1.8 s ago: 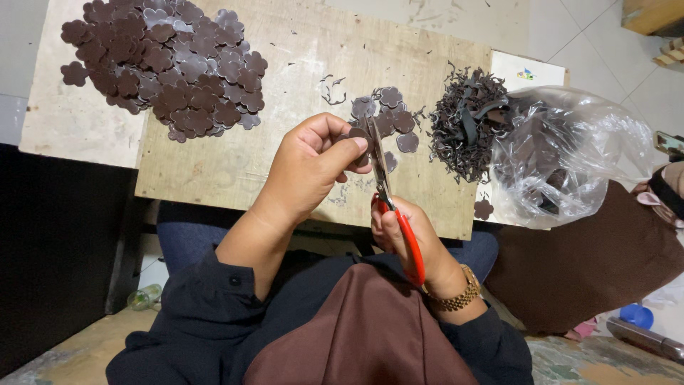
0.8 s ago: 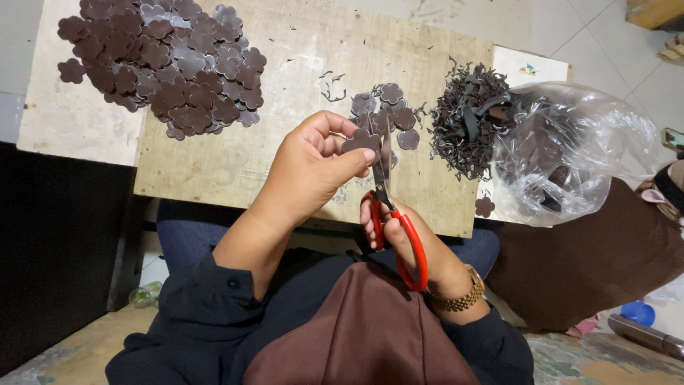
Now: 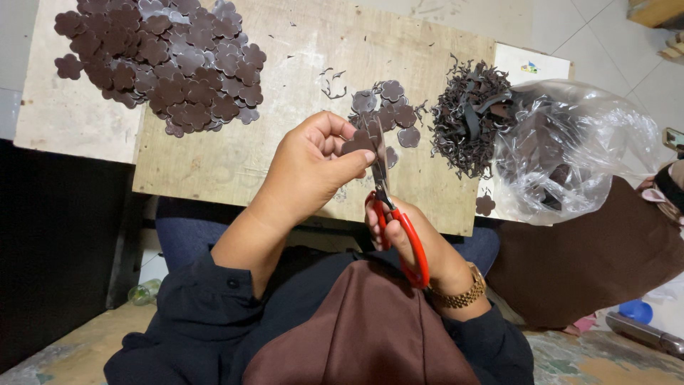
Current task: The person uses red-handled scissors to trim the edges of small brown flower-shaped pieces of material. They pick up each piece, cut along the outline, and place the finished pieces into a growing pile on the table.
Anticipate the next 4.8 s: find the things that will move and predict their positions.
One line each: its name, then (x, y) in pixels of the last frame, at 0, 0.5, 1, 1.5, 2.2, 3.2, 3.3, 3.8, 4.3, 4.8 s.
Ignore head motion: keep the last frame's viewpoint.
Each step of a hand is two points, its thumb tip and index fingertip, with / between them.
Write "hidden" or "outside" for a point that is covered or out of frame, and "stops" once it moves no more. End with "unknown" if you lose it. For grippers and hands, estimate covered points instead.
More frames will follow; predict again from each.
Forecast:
red-handled scissors: (383, 194) (386, 193) (384, 190) (384, 192) (389, 188) (391, 186) (391, 186) (392, 187) (391, 184) (411, 166)
brown flower-shaped piece: (360, 148) (361, 145) (363, 145) (364, 148) (375, 160) (377, 160) (378, 160) (377, 159) (378, 155) (371, 152)
left hand: (368, 154)/(358, 139) (367, 149)/(359, 137) (366, 146)/(358, 139) (368, 150)/(360, 143) (378, 161)/(377, 160) (378, 151)/(379, 152) (379, 150)/(380, 151) (378, 148)/(379, 149) (378, 146)/(378, 144) (372, 145)/(370, 141)
right hand: (394, 224)/(371, 226) (396, 215)/(377, 226) (398, 213)/(377, 225) (397, 217)/(372, 224) (410, 220)/(370, 224) (405, 216)/(371, 218) (410, 222)/(369, 218) (409, 223)/(366, 215) (401, 206)/(377, 220) (397, 185)/(394, 200)

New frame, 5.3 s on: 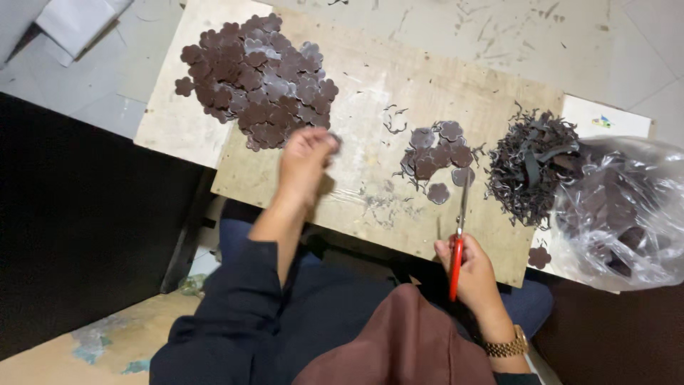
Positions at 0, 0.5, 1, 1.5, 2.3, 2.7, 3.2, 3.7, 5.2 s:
red-handled scissors: (460, 227) (486, 222) (453, 190) (460, 176) (462, 159) stops
left hand: (335, 140)/(330, 130) (382, 222)/(355, 165) (407, 203)/(380, 145) (415, 185)/(388, 133) (426, 184)/(394, 115) (427, 184)/(396, 117) unknown
right hand: (438, 246)/(444, 248) (456, 238)/(469, 239) (446, 206)/(463, 202) (451, 189)/(467, 187) (451, 178)/(468, 171) stops

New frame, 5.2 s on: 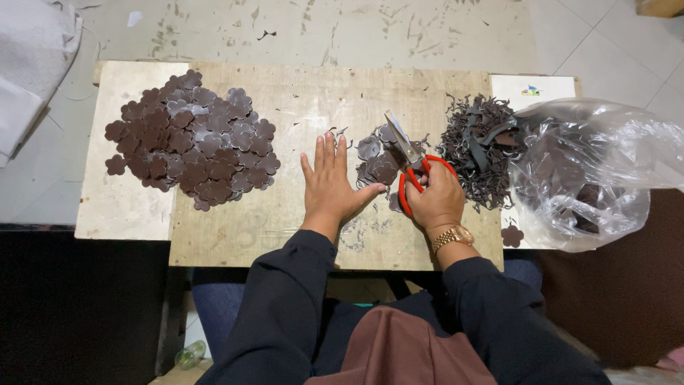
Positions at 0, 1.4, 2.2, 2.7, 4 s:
left hand: (386, 190)/(339, 136) (386, 190)/(341, 137) (383, 184)/(378, 159) (376, 185)/(375, 169) (373, 174)/(367, 166)

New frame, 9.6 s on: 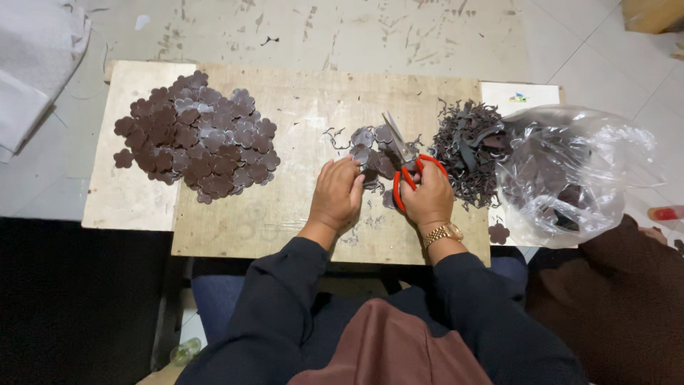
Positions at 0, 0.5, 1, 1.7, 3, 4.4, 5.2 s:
red-handled scissors: (407, 158) (408, 165) (409, 173) (455, 184) (458, 204) (424, 211) (447, 204)
brown flower-shaped piece: (360, 155) (352, 181) (351, 157) (380, 183) (338, 219) (372, 231) (386, 214)
left hand: (363, 173)/(360, 166) (345, 179)/(340, 172) (340, 166)/(337, 165) (371, 197)/(360, 177) (338, 196)/(345, 207) (333, 186)/(372, 176) (380, 217)/(383, 195)
right hand: (401, 174)/(415, 162) (397, 179)/(414, 165) (399, 185)/(415, 170) (428, 215)/(423, 193) (412, 233)/(420, 214) (386, 232)/(396, 225) (410, 223)/(420, 215)

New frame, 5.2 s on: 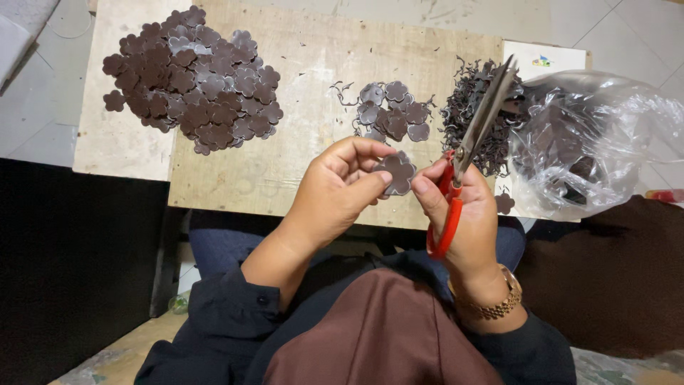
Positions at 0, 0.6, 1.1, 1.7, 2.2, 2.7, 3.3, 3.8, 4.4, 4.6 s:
red-handled scissors: (460, 166) (423, 198) (406, 207) (404, 206) (404, 203) (402, 204) (402, 203) (405, 205) stops
brown flower-shaped piece: (394, 173) (381, 143) (395, 155) (396, 152) (395, 150) (392, 155) (392, 156) (392, 168) (392, 177) (393, 178)
left hand: (388, 176)/(392, 152) (376, 159)/(370, 123) (392, 167)/(386, 146) (392, 165)/(382, 148) (392, 164)/(380, 148) (387, 160)/(380, 146) (389, 162)/(381, 148) (391, 173)/(381, 163) (396, 177)/(391, 179) (396, 177)/(393, 180)
right hand: (418, 184)/(429, 176) (417, 234)/(394, 198) (400, 239)/(377, 202) (406, 235)/(376, 210) (415, 225)/(379, 224) (411, 230)/(381, 225) (409, 227)/(381, 224) (415, 234)/(381, 224) (423, 235)/(383, 230) (424, 233)/(383, 230)

